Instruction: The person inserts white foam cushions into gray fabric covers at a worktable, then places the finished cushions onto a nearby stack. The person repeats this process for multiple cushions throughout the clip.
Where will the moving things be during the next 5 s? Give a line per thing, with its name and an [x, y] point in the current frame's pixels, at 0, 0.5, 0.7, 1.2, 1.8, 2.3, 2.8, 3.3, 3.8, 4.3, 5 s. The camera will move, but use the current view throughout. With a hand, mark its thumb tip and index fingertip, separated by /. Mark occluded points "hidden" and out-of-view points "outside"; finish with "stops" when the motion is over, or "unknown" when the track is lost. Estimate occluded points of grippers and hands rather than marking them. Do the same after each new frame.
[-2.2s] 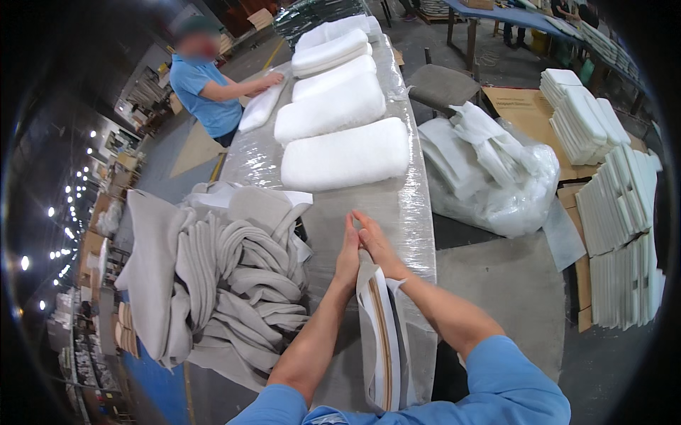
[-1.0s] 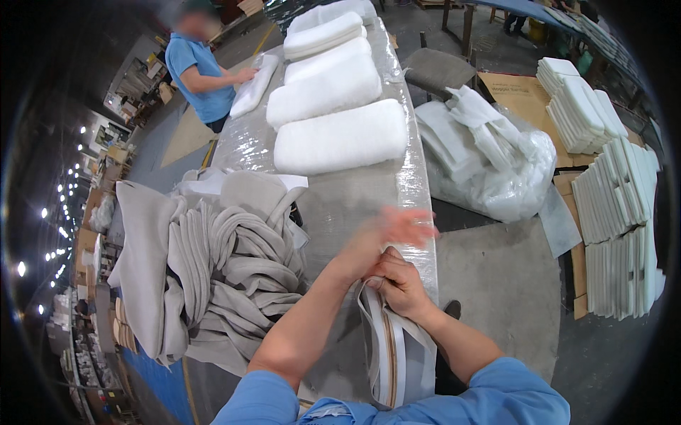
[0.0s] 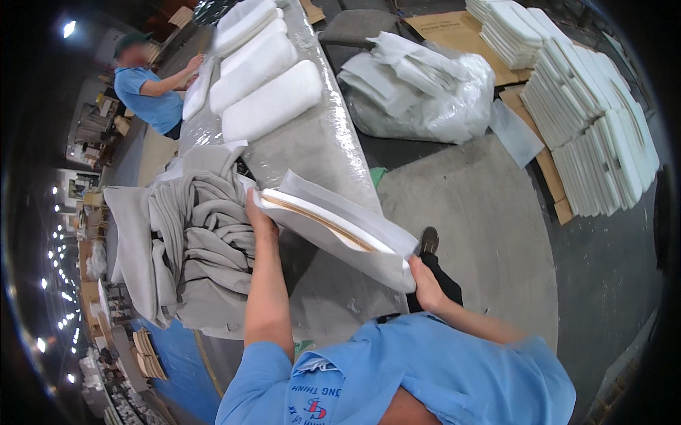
cushion in gray fabric cover: [335, 234] [329, 238] [335, 235] [337, 236] [331, 259] [356, 249] [361, 245] [366, 243] [358, 239] [365, 239] [369, 239]
left hand: [249, 186]/[260, 182] [279, 227]/[299, 212] [310, 239]/[315, 230] [240, 179]/[254, 181] [294, 334]/[299, 320] [334, 189]/[331, 177] [347, 124]/[356, 131] [353, 140]/[361, 143] [341, 139]/[357, 139] [355, 148]/[365, 139] [343, 257]/[343, 256]
right hand: [412, 260]/[395, 260] [394, 235]/[365, 247] [403, 239]/[372, 240] [400, 280]/[394, 243] [393, 117]/[362, 122] [366, 139]/[346, 139] [372, 138]/[348, 147] [364, 132]/[354, 137] [361, 132]/[354, 137] [341, 137]/[353, 120] [357, 238]/[382, 191]

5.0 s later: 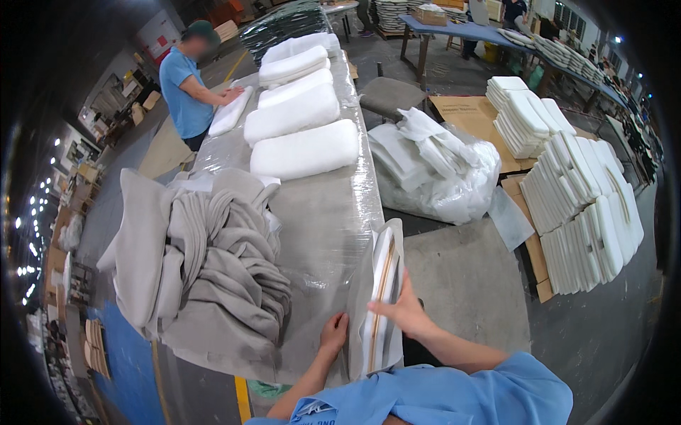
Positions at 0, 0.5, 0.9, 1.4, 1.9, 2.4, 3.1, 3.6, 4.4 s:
cushion in gray fabric cover: [378, 300] [372, 287] [376, 347] [378, 358] [377, 373] [377, 370] [365, 355] [387, 321] [372, 330]
left hand: [346, 313]/[343, 312] [342, 304]/[346, 294] [388, 378]/[394, 369] [346, 353]/[350, 352] [343, 346]/[336, 346] [333, 344]/[325, 348] [292, 361]/[301, 365] [313, 311]/[298, 298] [353, 320]/[341, 323]
right hand: [376, 296]/[400, 257] [388, 252]/[377, 257] [368, 322]/[366, 312] [347, 332]/[347, 330] [362, 344]/[366, 339] [366, 335]/[373, 329] [367, 393]/[345, 364] [391, 325]/[389, 282] [402, 326]/[401, 317]

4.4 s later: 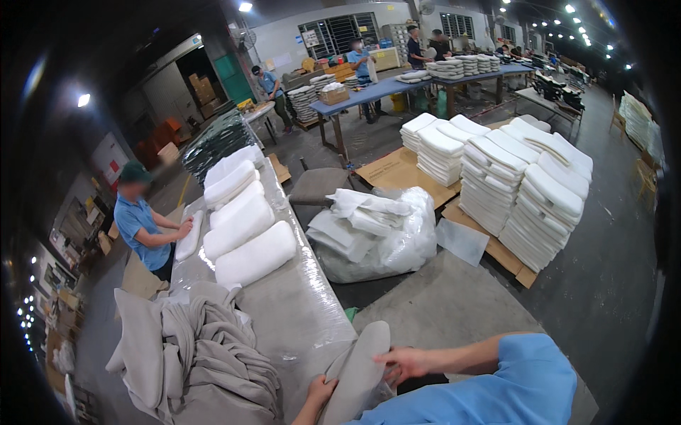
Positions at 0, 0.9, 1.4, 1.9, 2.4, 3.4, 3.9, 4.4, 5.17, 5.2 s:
cushion in gray fabric cover: [356, 377] [367, 386] [362, 383] [360, 384] [296, 310] [367, 403] [375, 398] [375, 391] [352, 398] [351, 399]
left hand: [339, 376]/[332, 382] [325, 379]/[323, 385] [344, 410]/[343, 402] [305, 418]/[302, 412] [317, 397]/[311, 388] [352, 424]/[347, 416] [344, 420]/[341, 414] [348, 386]/[344, 387] [311, 412]/[319, 412] [308, 418]/[319, 418]
right hand: [372, 361]/[376, 358] [341, 361]/[343, 357] [367, 395]/[358, 382] [372, 340]/[373, 314] [325, 289]/[327, 253] [371, 377]/[367, 362] [355, 350]/[357, 338] [346, 351]/[346, 345] [345, 335]/[334, 332] [346, 331]/[332, 328]

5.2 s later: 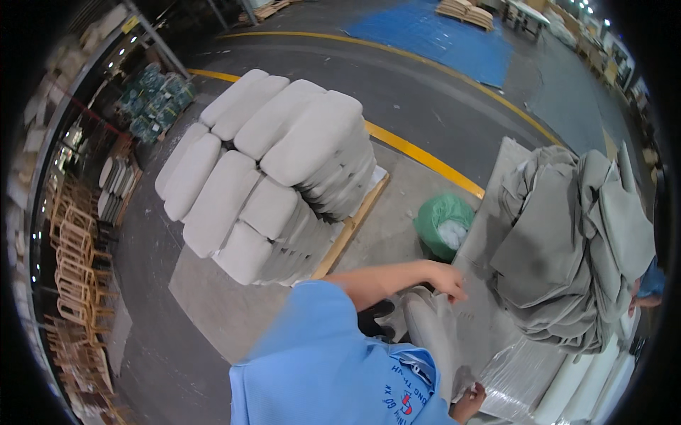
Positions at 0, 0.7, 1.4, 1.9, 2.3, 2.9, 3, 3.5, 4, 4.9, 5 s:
cushion in gray fabric cover: [432, 335] [448, 350] [425, 318] [228, 209] [190, 225] [198, 222] [195, 221] [210, 225] [206, 241] [252, 253] [252, 253]
left hand: [464, 303]/[452, 305] [448, 268]/[449, 267] [230, 261]/[234, 262] [190, 239]/[203, 251] [188, 227]/[198, 227] [188, 229]/[186, 231] [180, 217]/[169, 209] [228, 202]/[219, 180] [229, 200]/[221, 176] [299, 284]/[310, 276] [322, 295]/[332, 286]
right hand: [467, 387]/[480, 381] [465, 366]/[493, 336] [436, 355]/[464, 337] [275, 259]/[300, 241] [252, 241]/[263, 237] [253, 242]/[284, 239] [259, 230]/[291, 236] [263, 220]/[286, 228] [264, 222]/[285, 229] [356, 387]/[356, 385] [399, 387]/[398, 384]

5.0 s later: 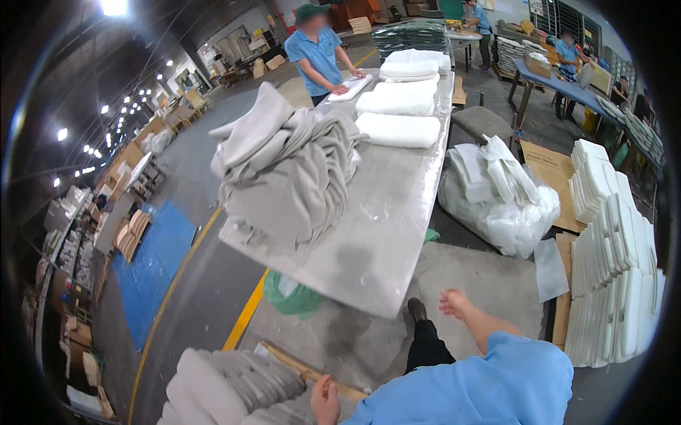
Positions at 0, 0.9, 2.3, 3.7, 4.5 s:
white foam cushion: [398, 131] [400, 125] [364, 263] [369, 257] [372, 260]
gray fabric cover: [253, 127] [253, 127] [253, 127] [256, 124] [329, 81]
left hand: [334, 384]/[327, 376] [331, 333]/[328, 338] [347, 313]/[333, 301] [360, 291]/[352, 274] [358, 299]/[353, 278]
right hand: [438, 291]/[440, 293] [428, 130]/[438, 140] [401, 234]/[359, 216] [246, 156]/[237, 145] [339, 22]/[335, 23]

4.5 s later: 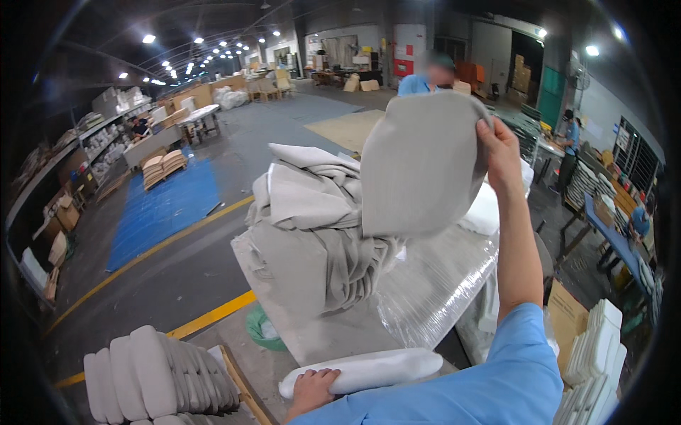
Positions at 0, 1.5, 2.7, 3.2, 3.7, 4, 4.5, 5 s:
gray fabric cover: [424, 165] [405, 290] [403, 321] [407, 309] [388, 325] [377, 335] [347, 354] [342, 370]
left hand: [331, 392]/[338, 372] [367, 335]/[369, 321] [326, 327]/[341, 316] [315, 344]/[324, 342] [283, 364]/[293, 360] [296, 387]/[292, 377] [272, 393]/[265, 385] [296, 396]/[287, 378]
right hand: [477, 120]/[470, 116] [434, 246]/[427, 241] [441, 305]/[438, 300] [321, 328]/[316, 334] [320, 344]/[318, 349] [317, 348]/[316, 353] [300, 369]/[300, 370] [329, 347]/[331, 358]

